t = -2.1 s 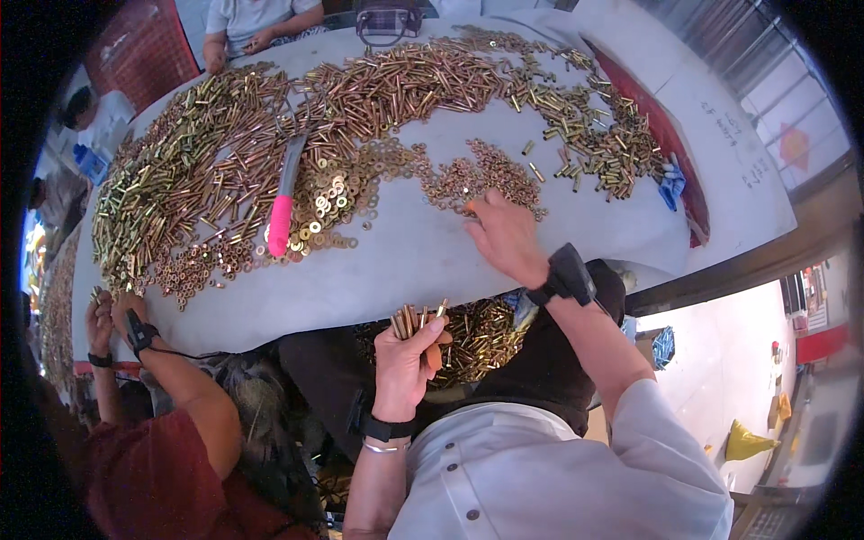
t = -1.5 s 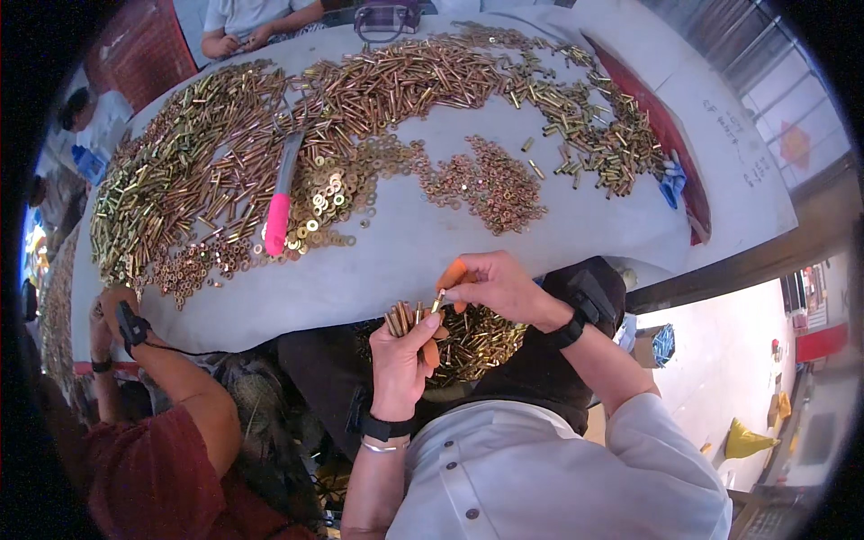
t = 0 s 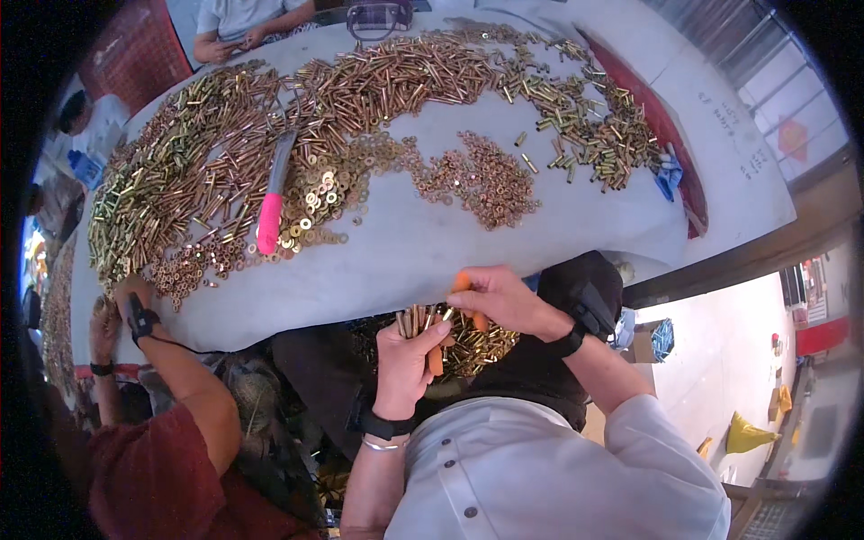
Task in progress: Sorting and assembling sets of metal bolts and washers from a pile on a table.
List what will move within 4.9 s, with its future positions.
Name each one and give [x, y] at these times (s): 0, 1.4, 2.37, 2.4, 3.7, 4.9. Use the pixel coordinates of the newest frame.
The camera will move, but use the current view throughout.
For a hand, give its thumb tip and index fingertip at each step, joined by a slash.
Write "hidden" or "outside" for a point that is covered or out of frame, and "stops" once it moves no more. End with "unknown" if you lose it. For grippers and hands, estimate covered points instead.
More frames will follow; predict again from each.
bunch of metal bolts: [416, 321] [410, 320] [418, 321] [418, 322] [392, 309] [425, 311]
left hand: [447, 319]/[441, 320] [439, 318]/[434, 316] [449, 321]/[447, 320] [449, 320]/[447, 319] [416, 305]/[424, 305] [449, 310]/[453, 309]
right hand: [450, 298]/[458, 307] [468, 278]/[451, 279] [452, 308]/[449, 307] [451, 307]/[448, 307] [451, 201]/[458, 199] [521, 223]/[528, 221]

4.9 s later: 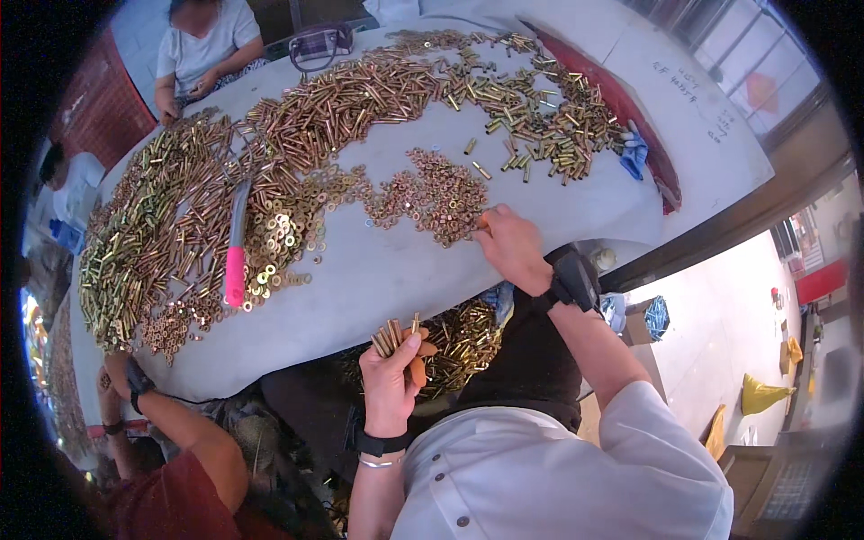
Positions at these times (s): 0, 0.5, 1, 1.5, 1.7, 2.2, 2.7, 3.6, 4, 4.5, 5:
bunch of metal bolts: [393, 337] [394, 340] [398, 347] [390, 347] [390, 348] [389, 349] [389, 349] [403, 348] [410, 349] [424, 320] [413, 304]
small hex nut: [478, 228] [431, 294] [425, 324] [414, 326] [415, 327] [418, 327] [418, 328] [428, 328] hidden hidden hidden
left hand: [416, 334]/[421, 332] [418, 336]/[422, 334] [425, 346]/[423, 349] [416, 345]/[418, 348] unknown
right hand: [480, 233]/[488, 229] [438, 296]/[436, 291] [427, 323]/[430, 322] [415, 315]/[423, 326] [423, 306]/[424, 318] [439, 295]/[423, 290] [435, 304]/[420, 300] [433, 328]/[431, 327] [419, 334]/[419, 330] [469, 216]/[472, 215] [485, 175]/[488, 175]

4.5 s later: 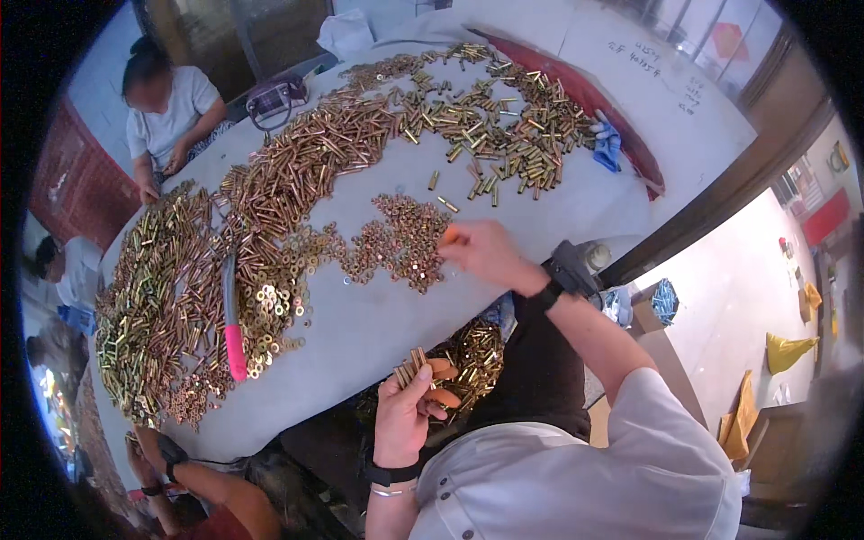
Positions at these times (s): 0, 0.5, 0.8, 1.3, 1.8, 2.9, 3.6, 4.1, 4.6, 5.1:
bunch of metal bolts: [410, 369] [398, 354] [403, 351] [404, 365] [394, 363] [394, 360] [400, 370] [418, 374] [416, 366] [422, 366]
brass anchor sleeve: [448, 204] [446, 200] [437, 257] [419, 305] [419, 343] [413, 345] hidden hidden hidden hidden
brass anchor sleeve: [433, 181] [433, 181] [433, 181] [433, 181] [433, 181] [412, 260] [412, 345] [425, 363] hidden hidden
left hand: [424, 368]/[439, 364] [413, 350]/[423, 348] [416, 348]/[428, 344] [424, 360]/[431, 355] [417, 358]/[419, 355] [412, 354]/[420, 353] [418, 364]/[424, 364] [439, 376]/[440, 375] [433, 367]/[438, 364] [440, 368]/[445, 367]
right hand: [441, 256]/[444, 253] [454, 206]/[458, 204] [445, 262]/[442, 264] [429, 317]/[417, 299] [421, 329]/[418, 327] [420, 262]/[414, 266] [430, 339]/[420, 330] [419, 347]/[421, 340] [489, 198]/[499, 185] [468, 256]/[457, 243]

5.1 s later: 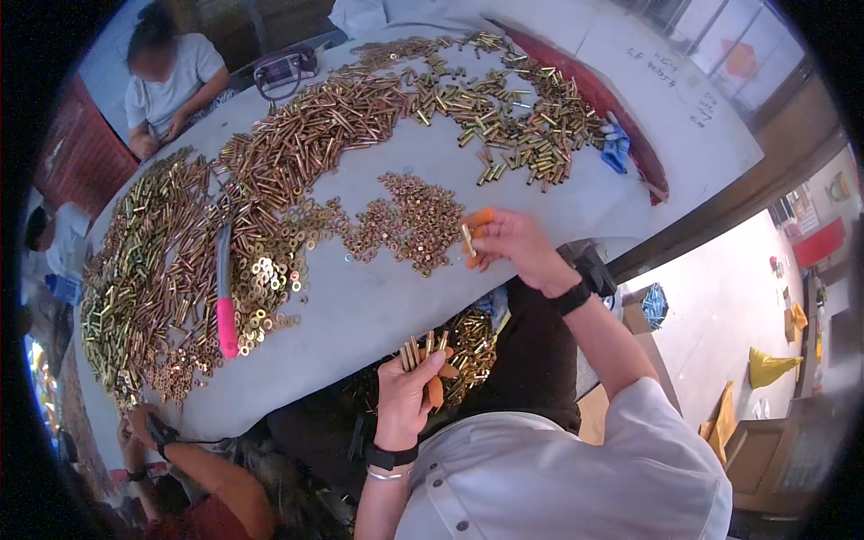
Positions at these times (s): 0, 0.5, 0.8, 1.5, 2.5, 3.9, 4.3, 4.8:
brass anchor sleeve: [468, 242] [428, 322] [424, 334] hidden hidden hidden hidden hidden
right hand: [476, 242]/[465, 228] [441, 326]/[428, 316] [433, 333]/[420, 329] [450, 238]/[459, 232] [424, 286]/[412, 277] [453, 240]/[460, 236] [489, 181]/[486, 174] [431, 265]/[423, 266]

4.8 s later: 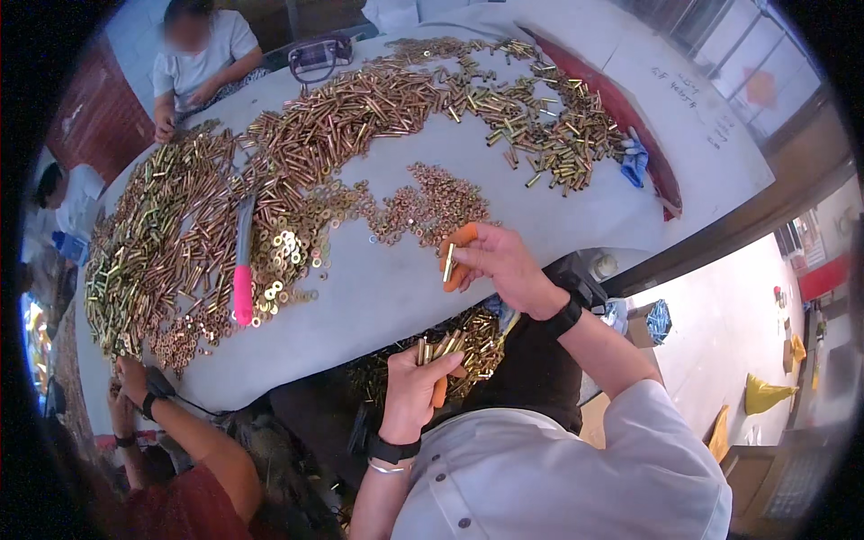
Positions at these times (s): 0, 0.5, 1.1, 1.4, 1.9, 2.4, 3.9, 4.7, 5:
bunch of metal bolts: [436, 350] [439, 358] [431, 363] [423, 368] [389, 344] [395, 348] [355, 365] [374, 366] [383, 364]
brass anchor sleeve: [448, 263] [428, 323] [419, 361] hidden hidden hidden hidden hidden hidden
left hand: [460, 353]/[456, 355] [465, 363]/[463, 359] [460, 361]/[457, 360] [447, 363]/[448, 360] [398, 340]/[413, 331] [410, 343]/[424, 336] [369, 363]/[381, 357] [391, 365]/[401, 359] [400, 363]/[410, 359]
right hand: [458, 252]/[449, 252] [433, 313]/[424, 302] [419, 344]/[417, 337] [419, 375]/[415, 363] [425, 389]/[411, 322] [424, 378]/[404, 311] [351, 264]/[333, 244] [425, 287]/[415, 276] [451, 268]/[447, 263]

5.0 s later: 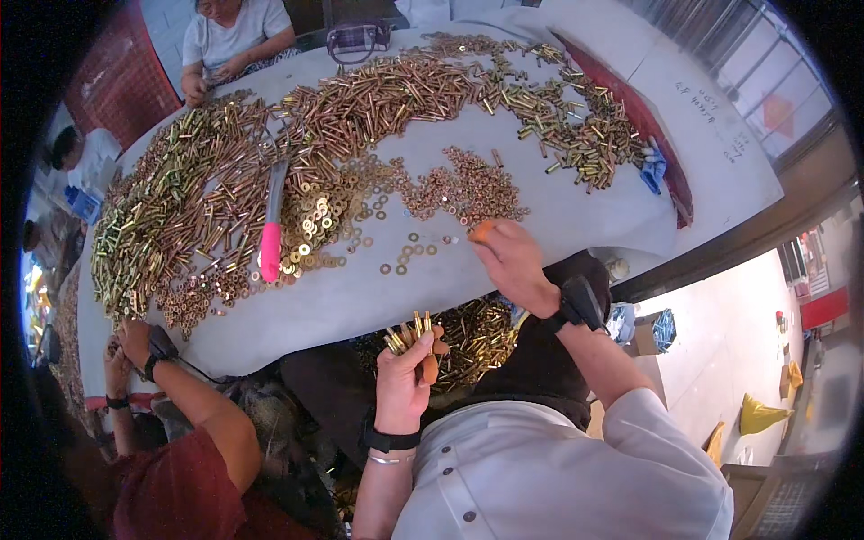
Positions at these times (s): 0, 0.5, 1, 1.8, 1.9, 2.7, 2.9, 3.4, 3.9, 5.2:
bunch of metal bolts: [408, 333] [408, 335] [407, 335] [401, 335] [400, 335] [390, 336] [394, 335] [405, 334] stops
flat brass washer: [432, 250] [432, 250] [432, 250] [418, 306] [417, 310] hidden hidden hidden hidden hidden
flat brass washer: [401, 269] [401, 269] [401, 269] [401, 269] [401, 269] [403, 264] [403, 305] hidden hidden hidden
right hand: [482, 246]/[479, 241] [455, 248]/[456, 245] [451, 270]/[449, 260] [429, 307]/[421, 301] [431, 311]/[421, 303] [410, 267]/[410, 263] [415, 305]/[413, 299] [421, 305]/[421, 302] [415, 267]/[419, 263] [442, 277]/[439, 267]

